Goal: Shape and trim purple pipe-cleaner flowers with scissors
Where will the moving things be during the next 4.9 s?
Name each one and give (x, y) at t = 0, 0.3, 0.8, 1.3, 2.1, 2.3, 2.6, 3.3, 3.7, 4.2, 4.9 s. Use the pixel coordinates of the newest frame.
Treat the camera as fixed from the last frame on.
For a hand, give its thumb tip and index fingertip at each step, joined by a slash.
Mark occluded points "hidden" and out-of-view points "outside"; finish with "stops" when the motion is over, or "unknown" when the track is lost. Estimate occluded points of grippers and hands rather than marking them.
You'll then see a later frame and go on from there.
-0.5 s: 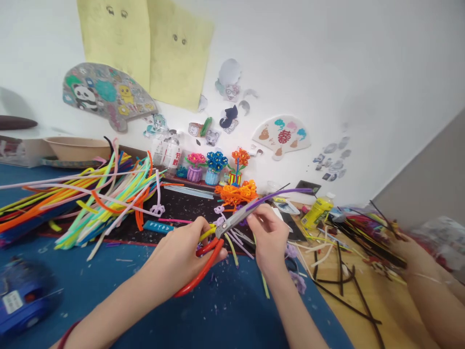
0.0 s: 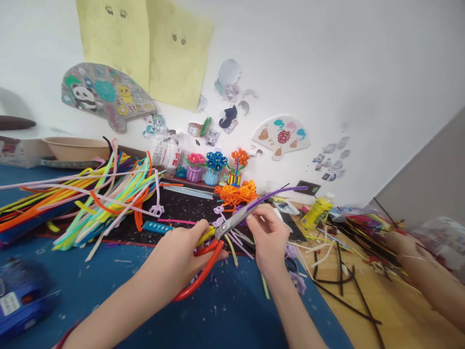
right hand: (248, 215)/(250, 218) (248, 217)/(250, 219) (244, 219)/(244, 224) (240, 223)/(239, 226) (247, 211)/(245, 217) (251, 208)/(248, 213) (262, 204)/(259, 206) (264, 204)/(263, 206) (263, 204)/(262, 206) (264, 203)/(262, 207) (263, 204)/(261, 210)

